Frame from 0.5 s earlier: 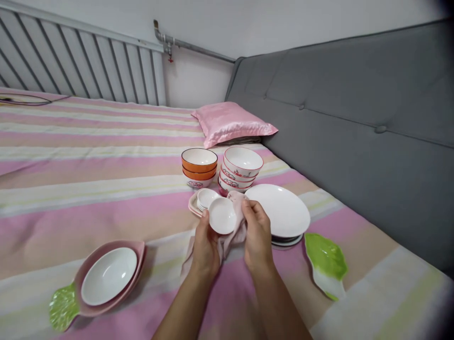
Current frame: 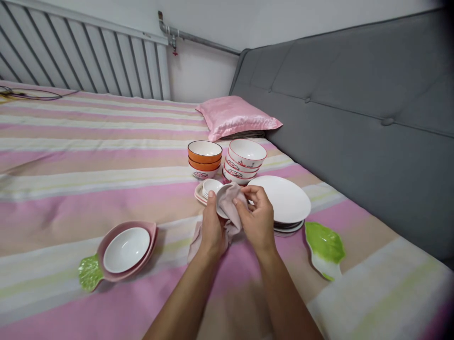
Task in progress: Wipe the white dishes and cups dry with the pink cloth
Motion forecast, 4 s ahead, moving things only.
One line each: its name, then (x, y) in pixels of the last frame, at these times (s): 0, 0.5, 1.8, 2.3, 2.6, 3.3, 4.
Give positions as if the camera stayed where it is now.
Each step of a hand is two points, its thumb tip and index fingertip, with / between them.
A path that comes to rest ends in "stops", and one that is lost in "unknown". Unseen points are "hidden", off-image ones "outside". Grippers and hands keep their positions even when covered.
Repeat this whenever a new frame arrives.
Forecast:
small white dish: (226, 201) (234, 205) (251, 195) (246, 201) (233, 195) (234, 196) (220, 192)
pink cloth: (230, 213) (234, 211) (250, 209) (248, 216) (243, 216) (244, 229) (237, 228)
left hand: (213, 190)/(230, 189) (221, 197)/(236, 207) (247, 203)/(250, 200) (240, 205)/(244, 198) (232, 198)/(236, 198) (238, 200)/(236, 195) (225, 193)/(223, 185)
right hand: (237, 198)/(242, 192) (246, 195)/(240, 190) (263, 191)/(256, 185) (255, 195)/(250, 188) (253, 191)/(243, 186) (257, 188)/(252, 180) (237, 203)/(238, 190)

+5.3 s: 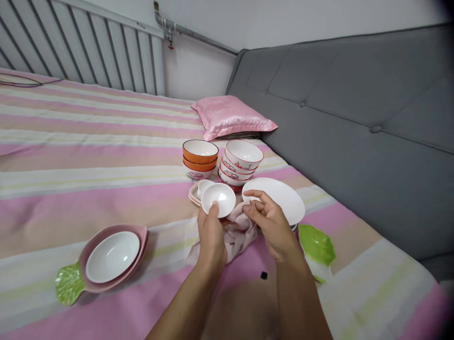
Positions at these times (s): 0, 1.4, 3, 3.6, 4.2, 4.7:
small white dish: (219, 200) (233, 206) (231, 207) (234, 208) (237, 211) (239, 211)
left hand: (220, 200)/(217, 192) (229, 201)/(235, 204) (236, 200)/(234, 195) (233, 210)/(233, 197) (223, 200)/(234, 196) (223, 199)/(236, 195)
right hand: (244, 204)/(245, 195) (241, 206)/(236, 209) (232, 209)/(239, 199) (240, 205)/(235, 200) (235, 206)/(235, 198) (231, 203)/(234, 201)

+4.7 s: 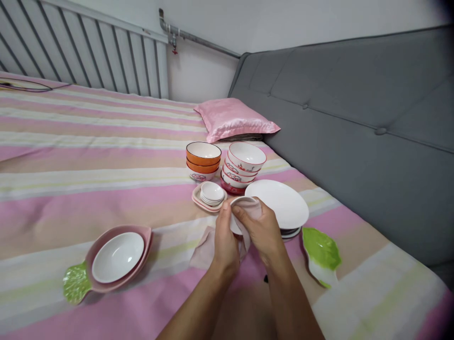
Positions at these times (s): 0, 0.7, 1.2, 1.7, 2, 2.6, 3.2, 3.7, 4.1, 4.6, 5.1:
small white dish: (243, 213) (241, 213) (236, 212) (229, 206) (238, 208) (238, 209) (240, 210) (237, 207) (235, 206) (235, 207) (238, 209)
left hand: (227, 201)/(240, 197) (224, 200)/(237, 197) (224, 198)/(232, 198) (218, 196)/(232, 193) (225, 199)/(236, 194) (226, 199)/(240, 195) (227, 201)/(244, 196) (222, 199)/(236, 199) stops
right hand: (235, 205)/(238, 203) (239, 213)/(243, 200) (236, 211)/(246, 199) (235, 218)/(236, 208) (239, 215)/(238, 211) (243, 209)/(236, 206) (245, 207)/(232, 202) (241, 218)/(225, 214) (238, 223)/(228, 224) (241, 217)/(234, 216) (247, 207)/(247, 208)

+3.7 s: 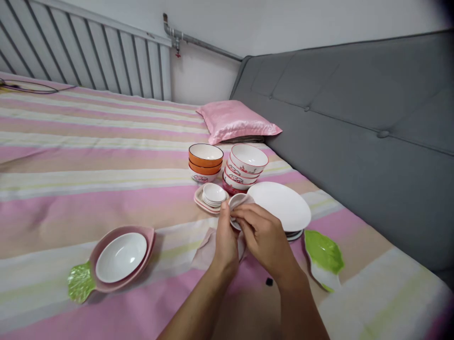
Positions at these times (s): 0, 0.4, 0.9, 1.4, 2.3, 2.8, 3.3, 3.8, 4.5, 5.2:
small white dish: (240, 209) (238, 208) (238, 209) (241, 210) (243, 219) (237, 234) (254, 208) (253, 201) (258, 205) (249, 217)
pink cloth: (241, 240) (239, 240) (241, 236) (244, 237) (242, 245) (231, 256) (241, 243) (244, 236) (246, 241) (236, 248)
left hand: (225, 201)/(239, 201) (224, 199)/(238, 200) (222, 201)/(235, 194) (225, 201)/(239, 195) (233, 199)/(248, 199) (238, 204)/(241, 227) (253, 212)/(248, 200) (257, 217)/(247, 186) (261, 222)/(257, 189) (249, 219)/(259, 201)
right hand: (244, 220)/(228, 215) (241, 224)/(231, 226) (243, 218)/(236, 218) (250, 208)/(249, 209) (254, 207)/(250, 208) (247, 217)/(239, 220) (261, 204)/(272, 207) (258, 201)/(265, 199) (263, 200)/(270, 200) (253, 207)/(253, 202)

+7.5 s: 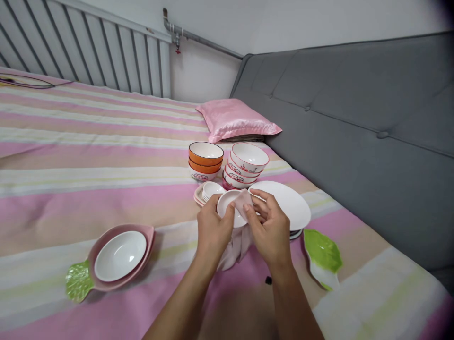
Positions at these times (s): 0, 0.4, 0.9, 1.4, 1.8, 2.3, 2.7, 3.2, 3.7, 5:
small white dish: (233, 208) (239, 210) (236, 211) (243, 214) (241, 210) (256, 204) (253, 207) (251, 209) (251, 204) (244, 210)
pink cloth: (238, 241) (242, 242) (241, 244) (244, 246) (244, 242) (248, 241) (245, 244) (234, 248) (235, 245) (239, 240)
left hand: (234, 203)/(233, 198) (239, 204)/(237, 200) (237, 202)/(238, 200) (244, 207)/(247, 202) (240, 204)/(240, 197) (262, 224)/(253, 186) (263, 230)/(255, 188) (265, 233)/(249, 185) (256, 217)/(247, 188) (228, 210)/(235, 194)
right hand: (247, 205)/(249, 190) (254, 202)/(251, 195) (247, 205)/(252, 192) (252, 202)/(250, 196) (248, 204)/(246, 200) (257, 200)/(252, 197) (252, 203)/(246, 200) (253, 201)/(246, 201) (255, 201)/(248, 201) (254, 204)/(248, 194)

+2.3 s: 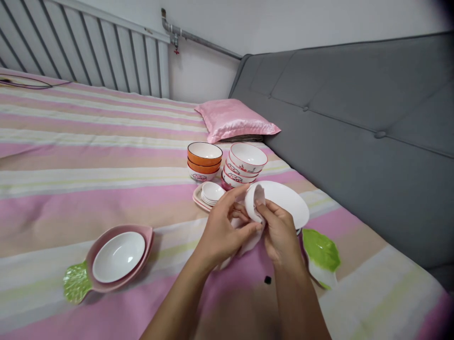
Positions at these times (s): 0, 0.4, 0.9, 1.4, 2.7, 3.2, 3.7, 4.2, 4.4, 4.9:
small white dish: (254, 204) (251, 207) (249, 209) (249, 204) (242, 211) (237, 219) (238, 219) (250, 203) (247, 205) (240, 210)
pink cloth: (246, 241) (244, 245) (232, 248) (233, 245) (238, 241) (235, 246) (236, 246) (250, 229) (248, 230) (239, 239)
left hand: (260, 224)/(251, 186) (261, 230)/(253, 188) (263, 233)/(247, 185) (254, 217)/(245, 189) (226, 210)/(233, 195) (223, 212)/(231, 202) (227, 211)/(236, 198) (244, 212)/(239, 218) (238, 210)/(235, 214) (227, 211)/(224, 215)
right hand: (255, 200)/(251, 197) (250, 203)/(244, 200) (251, 202)/(244, 202) (253, 201)/(247, 201) (252, 204)/(246, 195) (245, 209)/(237, 200) (246, 210)/(237, 203) (260, 201)/(255, 198) (257, 201)/(253, 198) (253, 204)/(247, 194)

